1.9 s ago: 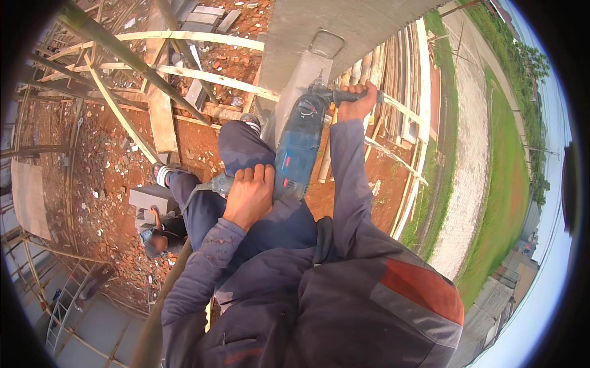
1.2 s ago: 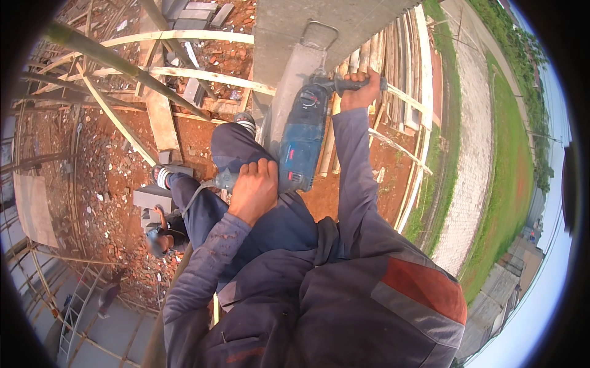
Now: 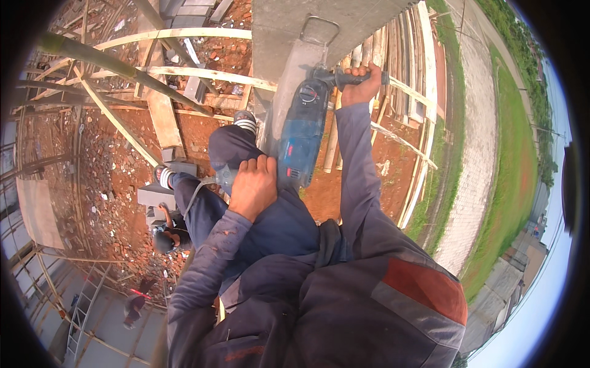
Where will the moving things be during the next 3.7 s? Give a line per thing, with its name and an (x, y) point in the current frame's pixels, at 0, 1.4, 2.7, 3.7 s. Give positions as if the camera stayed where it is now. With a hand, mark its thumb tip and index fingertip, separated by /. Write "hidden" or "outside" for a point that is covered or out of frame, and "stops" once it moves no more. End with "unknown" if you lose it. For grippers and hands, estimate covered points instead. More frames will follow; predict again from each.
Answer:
blue rotary hammer drill: (301, 134) (301, 132) (294, 136) (288, 135)
left hand: (267, 176)/(267, 170) (269, 174)/(270, 169) (265, 190)/(264, 161) (262, 192)/(259, 164)
right hand: (372, 63)/(369, 67) (369, 58)/(367, 61) (335, 33)/(345, 39) (339, 73)/(343, 55)

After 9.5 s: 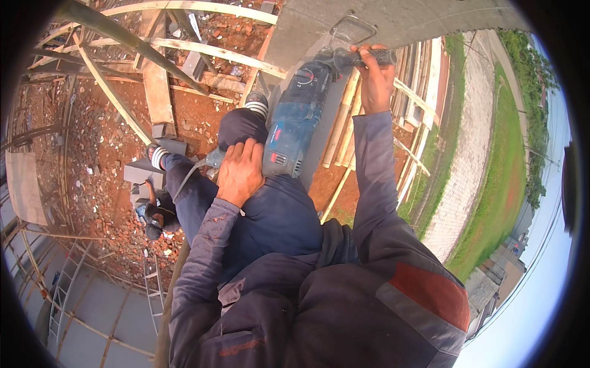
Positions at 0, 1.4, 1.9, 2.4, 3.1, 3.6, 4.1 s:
blue rotary hammer drill: (294, 121) (280, 172) (272, 156) (272, 155) (285, 137) (294, 126) (295, 120)
rectangular steel wire loop: (353, 30) (353, 30) (348, 29) (310, 108) hidden hidden hidden
left hand: (257, 167)/(258, 152) (246, 220)/(248, 195) (249, 212)/(246, 190) (247, 213)/(243, 189) (246, 179)/(249, 158) (251, 167)/(257, 146) (252, 165)/(258, 141)
right hand: (365, 53)/(373, 48) (352, 98)/(360, 88) (354, 27)/(357, 19) (309, 118)/(308, 107) (367, 64)/(364, 70) (375, 62)/(370, 68) (371, 54)/(368, 55)

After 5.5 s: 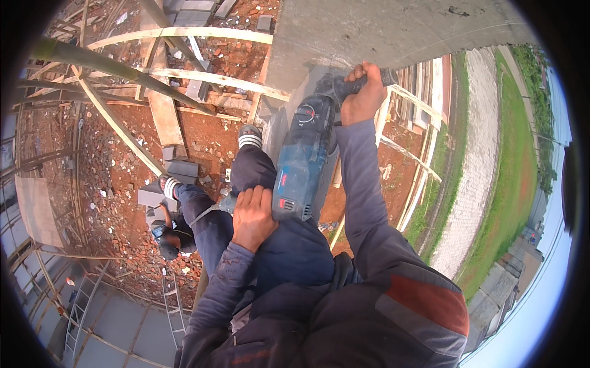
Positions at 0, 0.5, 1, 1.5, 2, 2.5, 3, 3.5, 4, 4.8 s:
blue rotary hammer drill: (302, 159) (308, 146) (308, 142) (310, 139) (312, 132) (313, 138) (306, 159) (319, 176) (326, 171) (327, 170)
left hand: (270, 212)/(269, 200) (274, 200)/(274, 188) (276, 192)/(276, 183) (278, 193)/(278, 179) (281, 182)/(281, 171) (278, 186)/(280, 178) (270, 209)/(271, 194) (282, 224)/(284, 214) (291, 213)/(292, 210) (293, 215)/(293, 211)
right hand: (367, 64)/(367, 67) (371, 56)/(370, 58) (371, 49)/(367, 52) (369, 46)/(370, 48) (369, 45)/(369, 48) (372, 54)/(372, 55) (370, 73)/(370, 75) (392, 91)/(390, 94) (394, 87)/(393, 89) (393, 85)/(393, 90)

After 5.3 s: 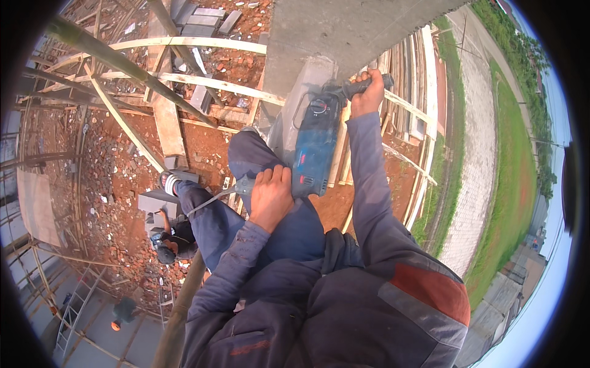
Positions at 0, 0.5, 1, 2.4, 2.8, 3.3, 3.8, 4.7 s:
blue rotary hammer drill: (314, 145) (316, 143) (314, 138) (317, 130) (317, 128) (319, 126) (321, 124) (324, 113)
left hand: (285, 189)/(285, 180) (290, 186)/(287, 179) (281, 179)/(283, 174) (287, 173)/(286, 162) (287, 170)/(288, 159) (288, 166)/(289, 155) (290, 158)/(290, 153) (293, 149)/(293, 141)
right hand: (370, 69)/(371, 75) (368, 67)/(369, 69) (368, 64)/(369, 68) (364, 51)/(366, 54) (365, 49)/(367, 52) (369, 48)/(370, 52) stops

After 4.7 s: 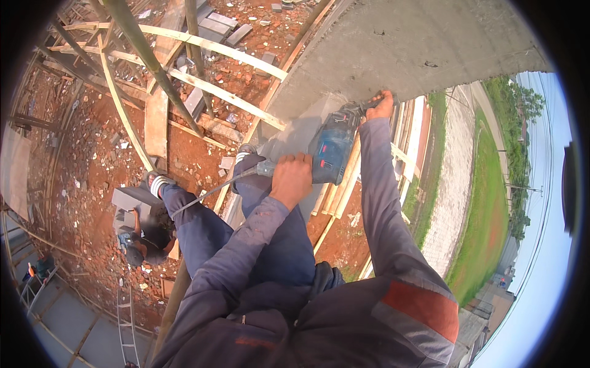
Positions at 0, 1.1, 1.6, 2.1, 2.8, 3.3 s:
blue rotary hammer drill: (334, 145) (317, 179) (279, 216) (283, 212) (115, 204) (117, 191)
left hand: (303, 173)/(305, 166) (282, 217)/(286, 211) (253, 258)/(255, 237) (262, 253)/(260, 231) (139, 234)/(140, 226) (131, 208)/(134, 207)
right hand: (383, 91)/(383, 94) (375, 120)/(375, 122) (350, 139)/(351, 143) (345, 117)/(341, 124) (117, 130)/(118, 118) (158, 193)/(156, 209)

